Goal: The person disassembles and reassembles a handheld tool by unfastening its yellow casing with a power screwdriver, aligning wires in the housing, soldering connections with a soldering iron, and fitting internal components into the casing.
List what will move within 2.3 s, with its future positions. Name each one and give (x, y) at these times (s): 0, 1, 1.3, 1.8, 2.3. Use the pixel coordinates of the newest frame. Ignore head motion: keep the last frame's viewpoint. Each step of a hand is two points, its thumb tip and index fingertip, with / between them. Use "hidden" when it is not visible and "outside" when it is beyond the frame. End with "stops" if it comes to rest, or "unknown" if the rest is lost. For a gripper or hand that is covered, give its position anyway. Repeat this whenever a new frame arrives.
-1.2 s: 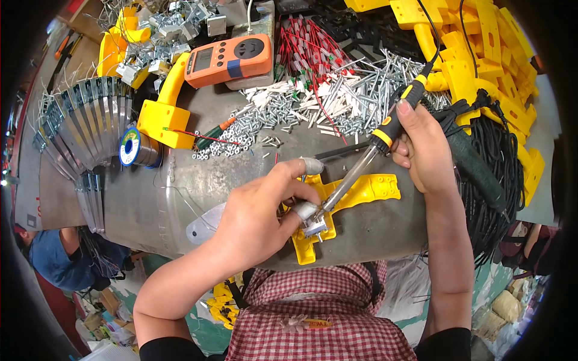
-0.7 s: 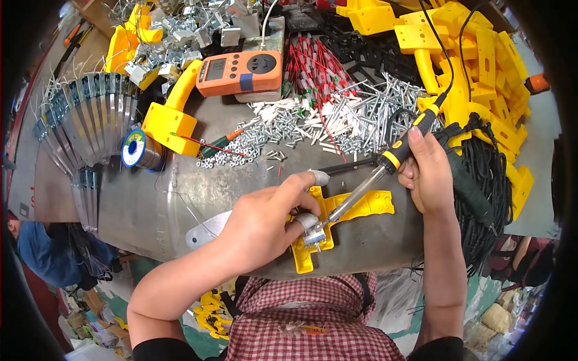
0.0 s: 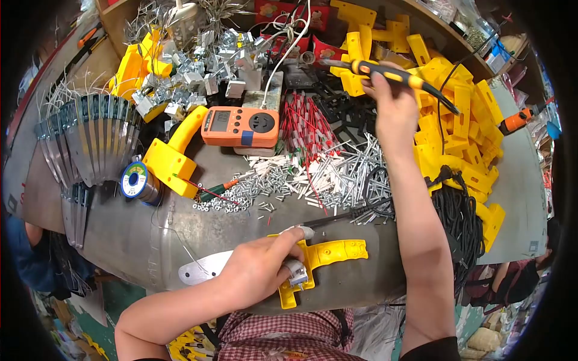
yellow and black soldering iron: (384, 73) hidden hidden (338, 83) (338, 83)
left hand: (289, 267)/(305, 232) (291, 266)/(300, 235) (291, 265)/(301, 239) (290, 264)/(304, 248) (293, 271)/(305, 249)
right hand: (375, 73)/(379, 67) (293, 228)/(285, 225) (285, 232)/(278, 225) (282, 231)/(278, 225) (280, 220)/(281, 215)

